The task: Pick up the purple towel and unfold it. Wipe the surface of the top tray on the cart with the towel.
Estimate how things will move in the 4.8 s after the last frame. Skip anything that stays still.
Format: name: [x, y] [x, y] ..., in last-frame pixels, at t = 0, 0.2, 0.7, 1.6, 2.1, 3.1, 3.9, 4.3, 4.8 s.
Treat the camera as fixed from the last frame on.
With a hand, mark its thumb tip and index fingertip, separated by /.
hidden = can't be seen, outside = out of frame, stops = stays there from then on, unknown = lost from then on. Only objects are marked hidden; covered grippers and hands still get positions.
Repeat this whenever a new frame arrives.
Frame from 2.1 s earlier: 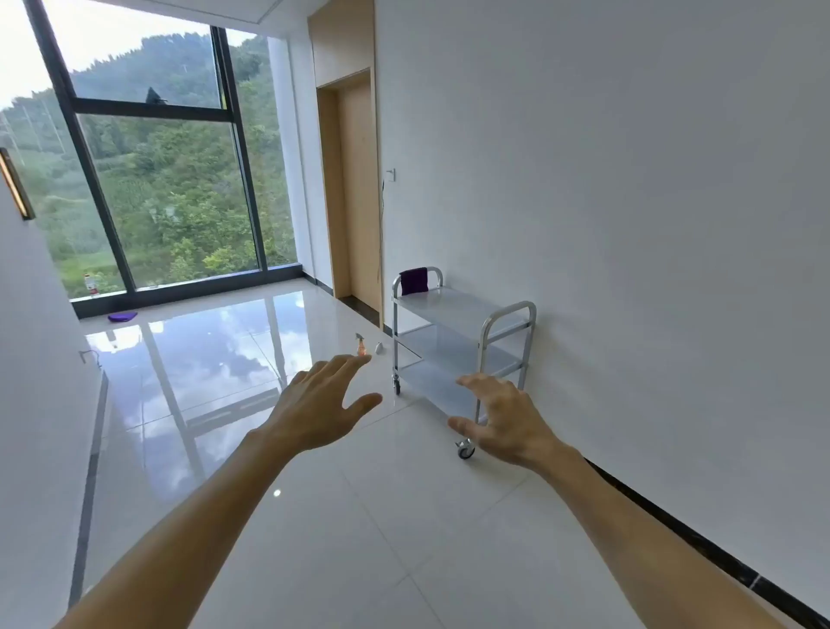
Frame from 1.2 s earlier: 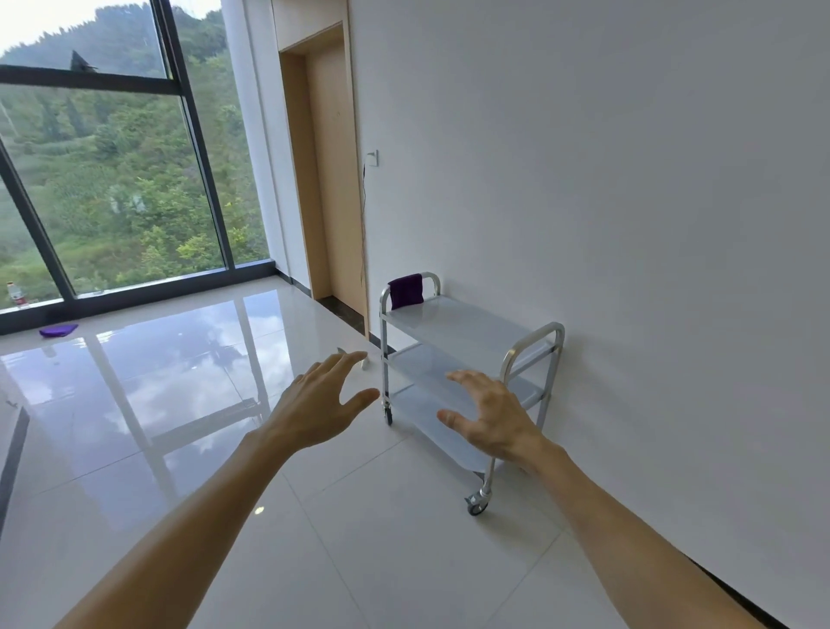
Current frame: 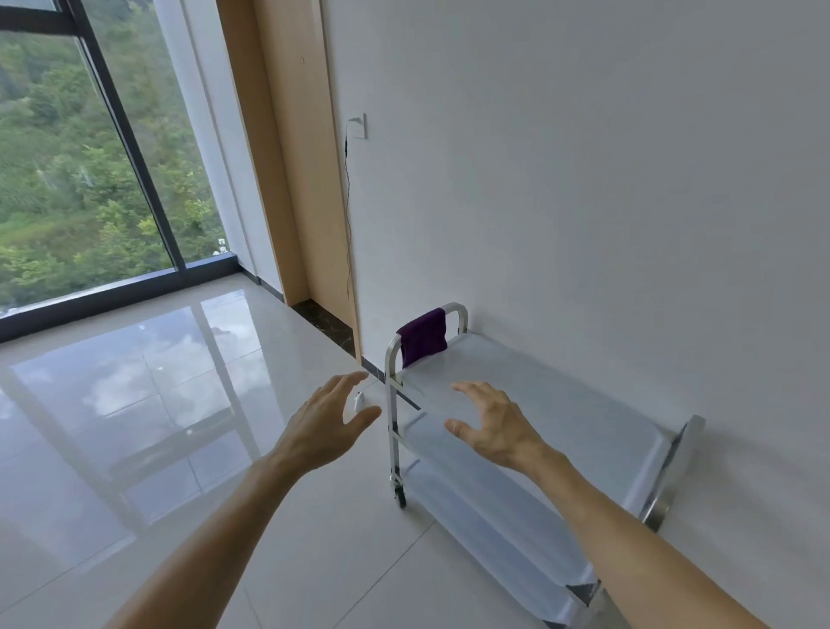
purple towel: [423, 337] [423, 337] [423, 337] [423, 337] [424, 335] [462, 306] [491, 331] [461, 393] [465, 387]
left hand: [380, 408]/[368, 373] [389, 370]/[380, 344] [400, 320]/[394, 304] [404, 319]/[405, 315] [409, 327]/[410, 325] [436, 280]/[443, 279] [468, 300]/[475, 302] [430, 374]/[435, 378] [444, 335]/[452, 338]
right hand: [448, 419]/[455, 383] [445, 377]/[451, 351] [443, 319]/[445, 304] [436, 304]/[444, 304] [433, 312]/[439, 307] [478, 287]/[485, 290] [508, 319]/[511, 318] [465, 399]/[466, 398] [500, 366]/[500, 367]

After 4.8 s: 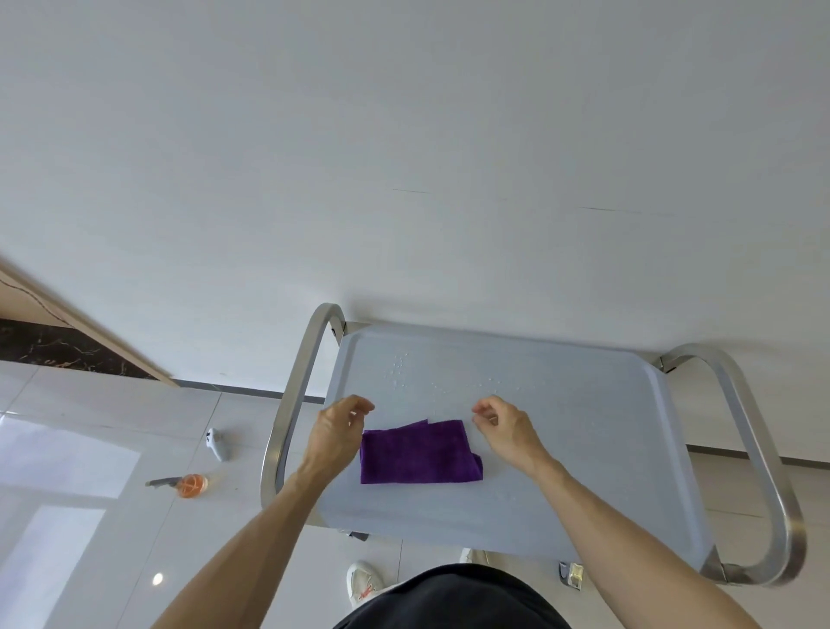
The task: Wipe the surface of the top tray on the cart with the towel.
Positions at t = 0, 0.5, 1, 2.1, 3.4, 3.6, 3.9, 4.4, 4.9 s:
purple towel: [419, 454] [419, 454] [421, 450] [393, 479] [373, 372] [416, 400] [354, 373] [431, 410] [433, 403]
left hand: [353, 413]/[369, 410] [404, 459]/[416, 460] [432, 473]/[448, 456] [403, 493]/[404, 463] [394, 372]/[382, 353] [437, 410]/[431, 381] [368, 376]/[359, 356] [436, 416]/[440, 391] [445, 408]/[441, 384]
right hand: [477, 418]/[473, 415] [496, 471]/[491, 451] [485, 475]/[489, 446] [486, 474]/[489, 445] [468, 443]/[479, 414] stops

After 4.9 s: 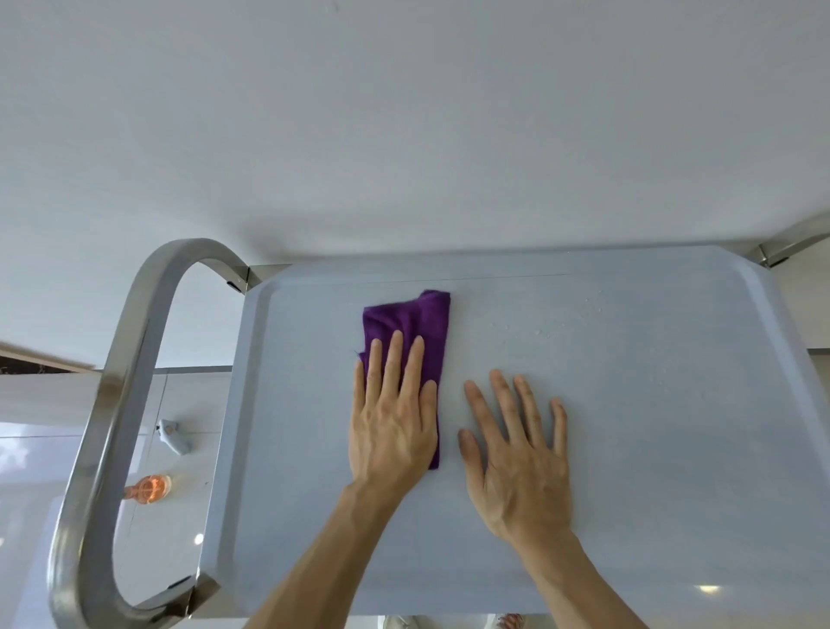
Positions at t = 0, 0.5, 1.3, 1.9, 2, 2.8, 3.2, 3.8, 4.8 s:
purple towel: [403, 376] [405, 400] [516, 484] [476, 426] [510, 457] [457, 312] [540, 319] [559, 338] [564, 326]
left hand: [421, 385]/[411, 344] [423, 409]/[413, 366] [557, 514]/[531, 461] [518, 440]/[485, 398] [550, 481]/[520, 425] [475, 316]/[460, 284] [570, 319]/[552, 281] [490, 371]/[481, 331] [483, 371]/[477, 332]
right hand: [471, 431]/[479, 386] [568, 418]/[573, 378] [593, 413]/[589, 366] [591, 413]/[588, 369] [590, 414]/[587, 370] [590, 411]/[586, 367] [599, 407]/[590, 368] [621, 402]/[599, 378] [531, 311]/[537, 278]

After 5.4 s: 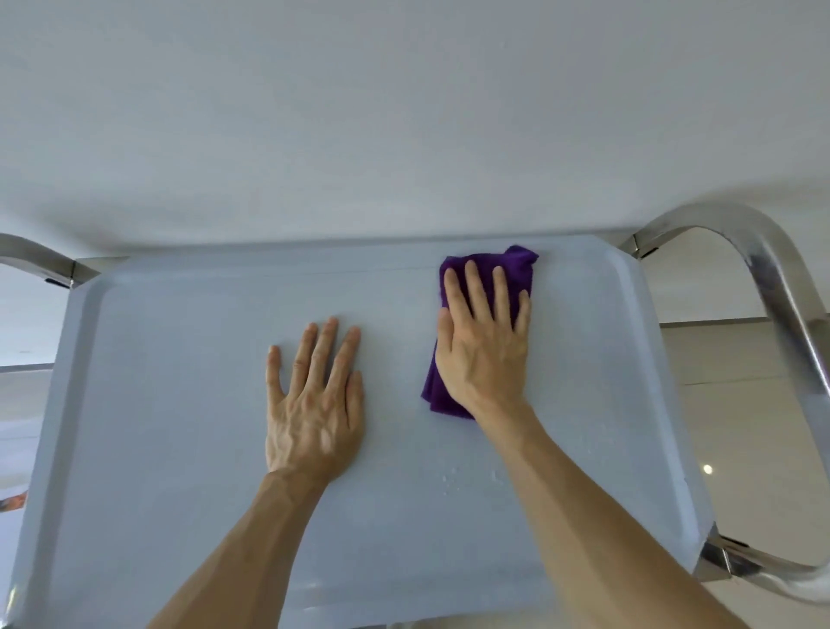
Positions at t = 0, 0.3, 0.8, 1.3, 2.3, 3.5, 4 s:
purple towel: [480, 332] [500, 431] [471, 504] [580, 473] [616, 535] [549, 429] [558, 305]
left hand: [348, 374]/[347, 332] [349, 373]/[347, 331] [349, 374]/[349, 333] [350, 376]/[347, 336] [431, 451]/[429, 403] stops
right hand: [450, 313]/[458, 276] [474, 417]/[463, 374] [441, 489]/[431, 442] [555, 448]/[556, 402] [594, 519]/[581, 468] [530, 417]/[509, 381] [520, 296]/[521, 263]

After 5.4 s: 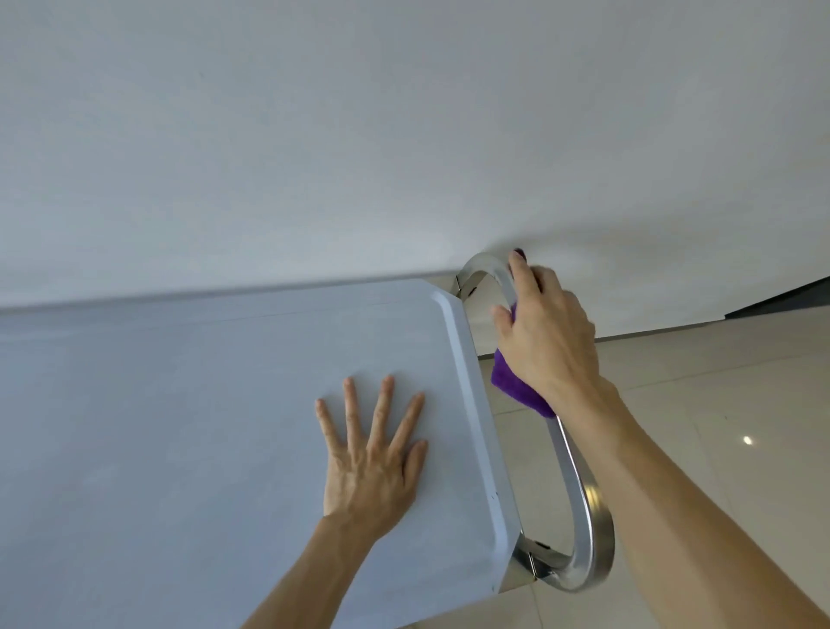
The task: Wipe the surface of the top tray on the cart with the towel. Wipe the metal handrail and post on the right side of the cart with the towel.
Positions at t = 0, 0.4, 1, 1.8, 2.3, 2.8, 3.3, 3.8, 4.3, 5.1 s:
purple towel: [524, 357] [493, 291] [559, 377] [563, 562] [545, 560] [536, 576] [531, 592] [480, 559] [460, 534] [433, 565]
left hand: [418, 442]/[412, 397] [419, 441]/[414, 394] [420, 437]/[414, 392] [440, 616]/[448, 556] [440, 615]/[430, 559] outside/[435, 592] outside/[433, 599] outside/[436, 588] outside/[433, 581] [329, 564]/[332, 535]
right hand: [503, 303]/[519, 254] [477, 268]/[467, 261] [534, 410]/[533, 346] [570, 527]/[614, 503] [573, 561]/[610, 545] [569, 609]/[592, 575] outside/[589, 583] [477, 550]/[504, 542] [456, 522]/[478, 519] [414, 553]/[412, 539]

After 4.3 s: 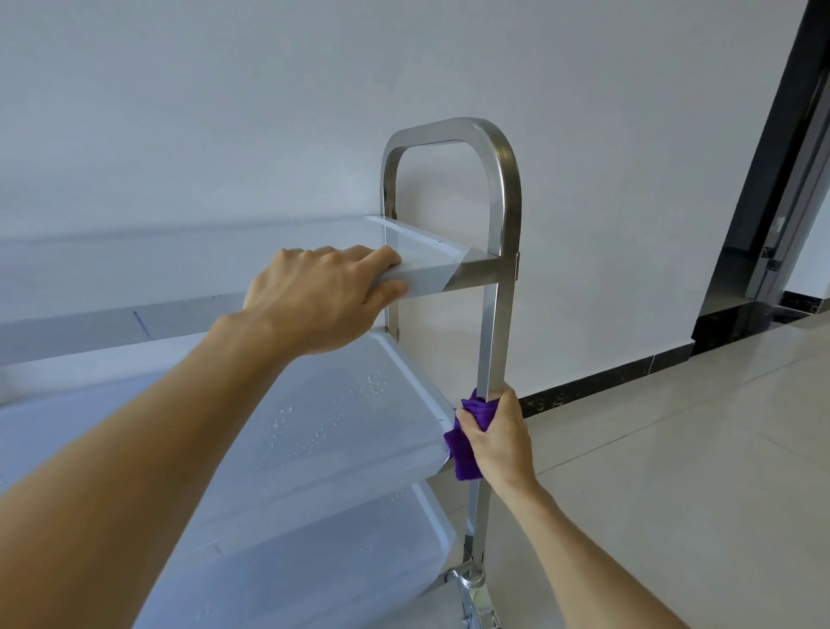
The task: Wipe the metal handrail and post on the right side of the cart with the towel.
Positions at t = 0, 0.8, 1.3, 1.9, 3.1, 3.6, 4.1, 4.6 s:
purple towel: [473, 434] [436, 430] [364, 455] [442, 437] [357, 389] [381, 358] [370, 374] [325, 419]
left hand: [399, 277]/[388, 267] [291, 448]/[294, 414] [258, 472]/[272, 446] [259, 462]/[261, 430] [243, 441]/[243, 412] [244, 424]/[246, 398] stops
right hand: [458, 412]/[482, 396] [407, 426]/[393, 380] [324, 446]/[323, 420] [412, 419]/[419, 397] [337, 378]/[332, 370] [368, 353]/[363, 344] [358, 368]/[342, 362] [307, 413]/[286, 402]

